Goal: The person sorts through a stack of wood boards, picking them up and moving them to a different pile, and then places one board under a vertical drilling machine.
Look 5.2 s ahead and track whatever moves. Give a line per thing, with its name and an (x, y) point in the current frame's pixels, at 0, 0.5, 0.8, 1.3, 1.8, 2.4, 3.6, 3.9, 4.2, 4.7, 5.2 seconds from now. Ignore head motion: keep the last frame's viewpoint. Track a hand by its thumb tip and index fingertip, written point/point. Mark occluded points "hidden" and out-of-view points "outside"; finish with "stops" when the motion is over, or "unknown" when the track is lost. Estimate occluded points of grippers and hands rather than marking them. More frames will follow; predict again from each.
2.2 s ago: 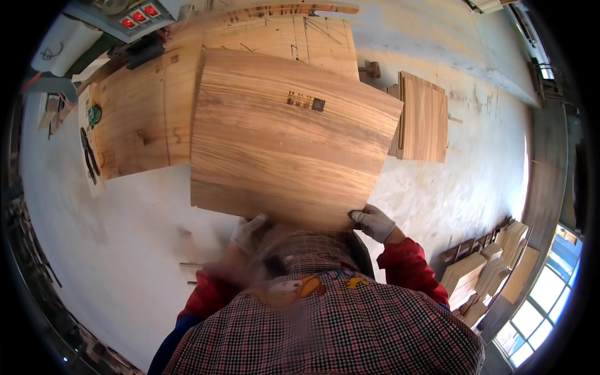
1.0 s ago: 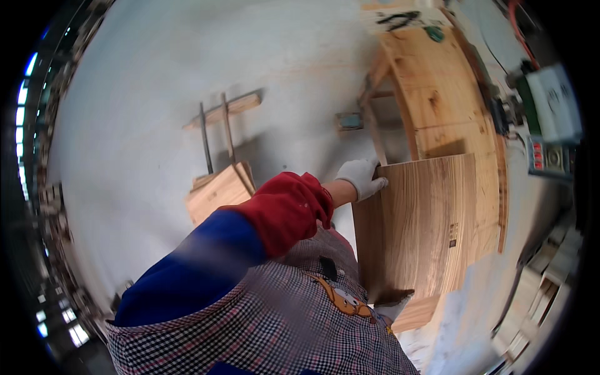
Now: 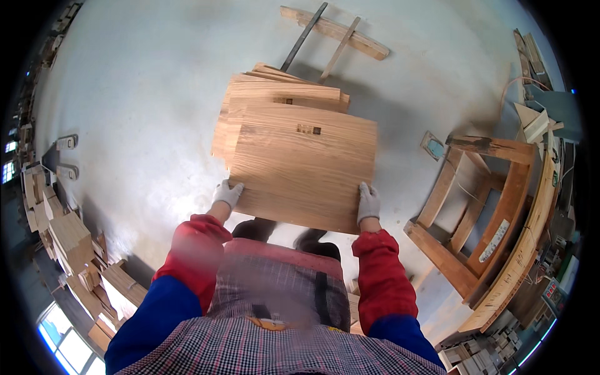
bunch of wooden boards with stamped logo: (302, 167) (274, 140) (279, 164) (329, 203) (366, 145) (276, 148) (317, 197) (347, 234) (392, 227) (381, 215) (374, 217)
left hand: (242, 186)/(231, 185) (231, 152)/(217, 152) (234, 150)/(231, 152) (221, 139)/(222, 138) (210, 133)/(204, 134) (213, 125)/(211, 125) (281, 137)/(269, 133) (311, 144)/(305, 134) (367, 165)/(370, 146) (350, 183)/(352, 169) (344, 187)/(348, 168)
right hand: (364, 185)/(360, 186) (331, 151)/(337, 142) (357, 147)/(349, 146) (412, 200)/(408, 189) (422, 205)/(425, 195) (330, 151)/(337, 143) (384, 169)/(385, 161) (423, 209)/(435, 196) (422, 238)/(427, 234) (386, 238)/(386, 238) (390, 253)/(400, 245)

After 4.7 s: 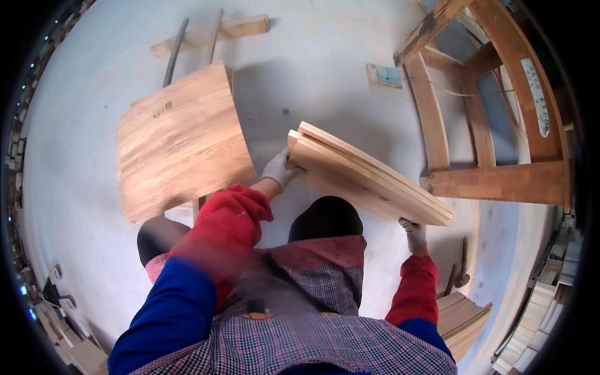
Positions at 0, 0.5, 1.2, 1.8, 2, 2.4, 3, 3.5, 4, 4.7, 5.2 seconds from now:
bunch of wooden boards with stamped logo: (366, 176) (356, 189) (408, 182) (434, 186) (433, 184) (448, 179) stops
bunch of wooden boards with stamped logo: (183, 141) (183, 141) (183, 141) (190, 141) (189, 145) (188, 141) (188, 145) (156, 115) (135, 124) (277, 91) (424, 196)
left hand: (304, 172)/(296, 152) (297, 181)/(289, 154) (304, 187)/(307, 161) (133, 177)/(119, 174) (132, 181)/(124, 181) (132, 170)/(130, 173) (154, 159)/(148, 167) (123, 141)/(132, 145) (109, 163)/(112, 155) (166, 113)/(163, 98) (360, 157)/(360, 143)
right hand: (407, 216)/(407, 217) (424, 231)/(431, 211) (424, 201)/(435, 190) (467, 201)/(479, 188) (464, 202)/(478, 187) (319, 145)/(322, 134) (274, 108)/(273, 118) (266, 74)/(266, 69) (249, 106)/(250, 100) (364, 139)/(363, 125) (428, 242)/(429, 235)

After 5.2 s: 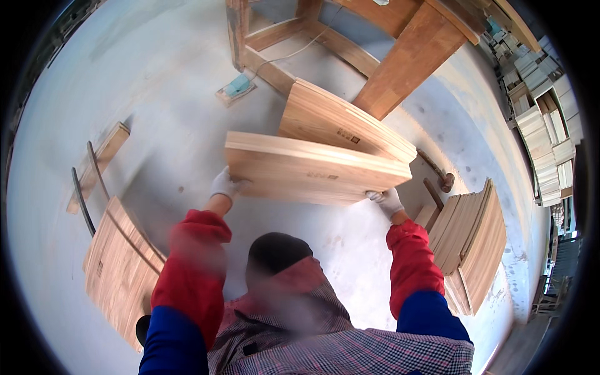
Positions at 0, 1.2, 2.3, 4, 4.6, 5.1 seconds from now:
bunch of wooden boards with stamped logo: (317, 169) (321, 156) (177, 285) stops
bunch of wooden boards with stamped logo: (120, 272) (134, 280) (131, 278) (106, 275) (123, 287) (123, 293)
left hand: (249, 181)/(242, 169) (127, 333)/(125, 336) (117, 300)/(126, 306) (87, 306)/(99, 303) (103, 306)/(108, 310) (129, 340)/(124, 325)
right hand: (373, 191)/(370, 183) (301, 177)/(304, 183) (145, 218)/(158, 217) (118, 232)/(129, 225) (132, 240)/(151, 241) (133, 238)/(151, 239)

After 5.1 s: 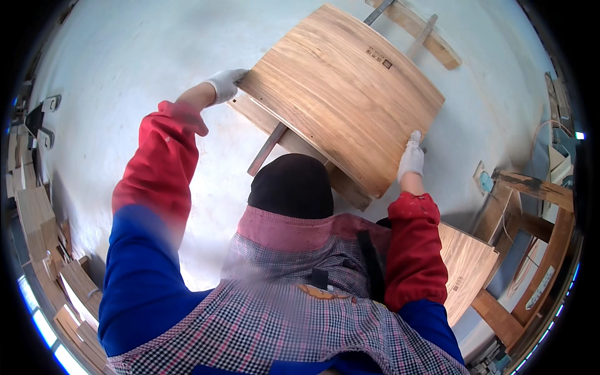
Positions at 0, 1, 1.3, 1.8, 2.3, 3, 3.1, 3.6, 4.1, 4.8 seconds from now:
bunch of wooden boards with stamped logo: (463, 270) (463, 270) (463, 270) (463, 270) (463, 270) (460, 272) (461, 269) (470, 284) (460, 288) (440, 277)
bunch of wooden boards with stamped logo: (339, 98) (340, 112) (341, 109) (340, 105) (340, 98) (352, 83) stops
left hand: (231, 86)/(250, 75) (246, 96)/(251, 77) (247, 96)/(251, 79) (241, 95)/(245, 81) (234, 91)/(236, 80) (310, 78)/(327, 57) (348, 103)/(367, 85) (394, 133)/(406, 127) (454, 241)/(467, 231) (454, 244)/(467, 231)
right hand: (417, 130)/(402, 141) (363, 190)/(378, 179) (363, 189)/(378, 179) (360, 191)/(380, 175) (358, 189)/(383, 176) (455, 290)/(467, 293) (456, 285)/(467, 289) (454, 289)/(463, 291) (414, 329)/(425, 336) (397, 300)/(398, 299)

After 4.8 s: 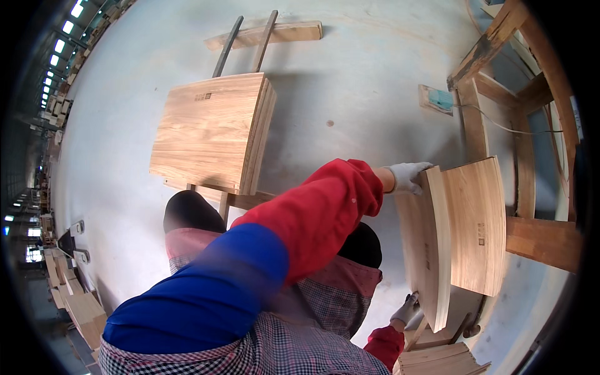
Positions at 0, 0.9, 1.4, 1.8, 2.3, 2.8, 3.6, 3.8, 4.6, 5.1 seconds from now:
bunch of wooden boards with stamped logo: (424, 246) (120, 68) (116, 131) (138, 118) (169, 133) (187, 136) (187, 138) (190, 138) (205, 132) (212, 123)
left hand: (417, 194)/(431, 167) (108, 61)/(116, 36) (106, 128)/(110, 112) (133, 128)/(137, 119) (151, 107)/(157, 113) (168, 112)/(171, 110) (153, 153)/(158, 151) (154, 155)/(159, 153) (153, 156)/(157, 154) (157, 122)/(162, 127)
right hand: (415, 295)/(419, 293) (366, 97)/(375, 91) (257, 120)/(263, 119) (262, 122)/(265, 123) (264, 104)/(266, 119) (265, 118)/(278, 130) (260, 193)/(260, 183) (257, 201)/(257, 183) (250, 203)/(254, 194) (243, 134)/(266, 127)

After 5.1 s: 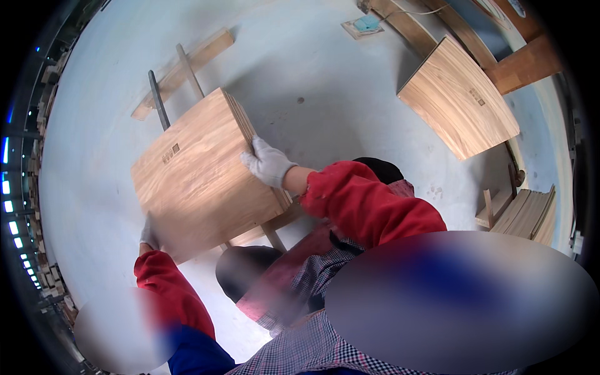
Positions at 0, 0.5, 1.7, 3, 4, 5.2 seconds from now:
bunch of wooden boards with stamped logo: (459, 99) (459, 99) (455, 104) (443, 121) (226, 154) (214, 179)
bunch of wooden boards with stamped logo: (202, 173) (205, 170) (235, 148) (235, 148) hidden hidden
left hand: (146, 215)/(153, 217) (149, 208)/(161, 211) (240, 129)/(232, 104) (418, 82)/(410, 63) (106, 146)/(115, 152) (185, 270)/(161, 251)
right hand: (245, 156)/(257, 138) (248, 158)/(259, 139) (499, 139)/(501, 133) (478, 163)/(479, 158) (307, 75)/(304, 77) (300, 150)/(293, 145)

